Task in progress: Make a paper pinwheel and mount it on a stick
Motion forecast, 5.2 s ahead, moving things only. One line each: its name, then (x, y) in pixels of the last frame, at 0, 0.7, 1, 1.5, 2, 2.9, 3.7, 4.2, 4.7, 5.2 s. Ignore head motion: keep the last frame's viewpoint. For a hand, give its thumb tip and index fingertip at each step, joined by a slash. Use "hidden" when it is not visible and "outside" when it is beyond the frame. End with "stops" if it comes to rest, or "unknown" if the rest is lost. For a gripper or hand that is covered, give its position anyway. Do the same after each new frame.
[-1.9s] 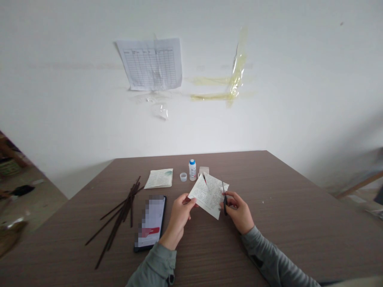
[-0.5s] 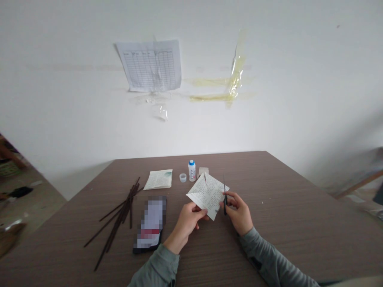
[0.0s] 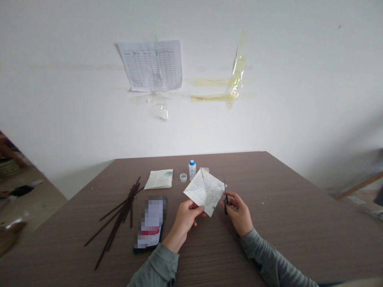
printed paper square with diagonal cuts: (205, 191) (192, 181) (190, 180) (187, 180) stops
black-handled scissors: (226, 199) (218, 205) (214, 209) (211, 214) stops
left hand: (208, 208)/(203, 207) (198, 196)/(192, 200) (196, 194)/(191, 196) (196, 192)/(188, 196) (195, 191)/(188, 196) (194, 192)/(188, 196) stops
right hand: (218, 201)/(221, 196) (211, 209)/(212, 204) (208, 217)/(208, 211) (205, 221)/(207, 219) stops

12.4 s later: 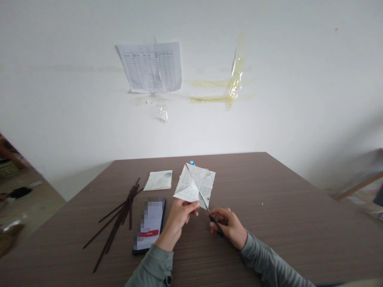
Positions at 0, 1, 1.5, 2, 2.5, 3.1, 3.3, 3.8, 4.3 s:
left hand: (201, 203)/(196, 205) (203, 196)/(196, 200) stops

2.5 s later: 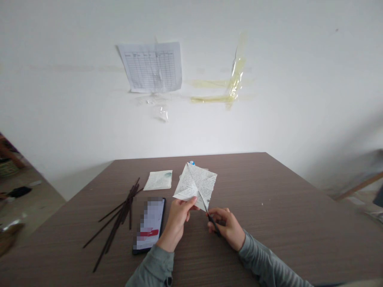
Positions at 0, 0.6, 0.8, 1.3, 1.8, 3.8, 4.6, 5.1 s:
printed paper square with diagonal cuts: (196, 186) (197, 186) (197, 186) (197, 186) (198, 187) (201, 203) (203, 206) (203, 206)
black-handled scissors: (208, 214) (208, 214) (208, 214) (208, 214) (208, 215) hidden (205, 198) (205, 199)
left hand: (199, 198)/(195, 201) (201, 198)/(195, 201) (201, 198)/(195, 201) (201, 198)/(195, 201) (202, 198)/(196, 201) (190, 215)/(194, 209) (193, 216)/(197, 211) (193, 216)/(197, 210)

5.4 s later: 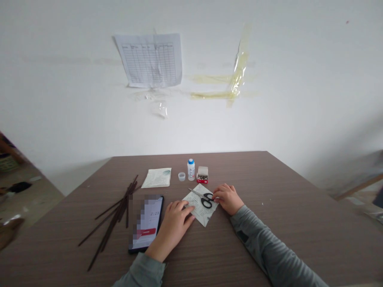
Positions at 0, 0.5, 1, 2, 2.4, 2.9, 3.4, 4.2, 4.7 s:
black-handled scissors: (203, 198) (195, 203) (194, 204) (177, 185) stops
left hand: (190, 215)/(196, 209) (191, 215)/(195, 210) (190, 215)/(194, 217) (169, 188)/(170, 194) (168, 189)/(171, 193) (194, 213)/(198, 202) (194, 215)/(198, 203) (182, 211)/(187, 201) (181, 212)/(187, 201)
right hand: (216, 200)/(210, 201) (205, 209)/(202, 211) (206, 211)/(200, 200) (209, 211)/(204, 201) (208, 212)/(203, 204) (206, 212)/(202, 204) (205, 211)/(202, 204) (198, 179)/(188, 173) (199, 178)/(185, 172)

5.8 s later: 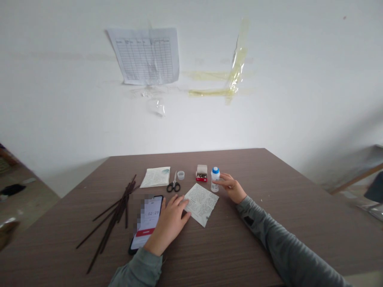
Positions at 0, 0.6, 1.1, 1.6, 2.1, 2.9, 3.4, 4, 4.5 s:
white glue bottle with blue top: (215, 179) (217, 180) (225, 183) (217, 187) (208, 192) (208, 192) (209, 190) (209, 192) (219, 187)
left hand: (185, 212)/(190, 202) (188, 214)/(194, 204) (190, 213)/(197, 206) stops
right hand: (219, 186)/(210, 184) (221, 185)/(210, 181) (223, 183)/(219, 171) unknown

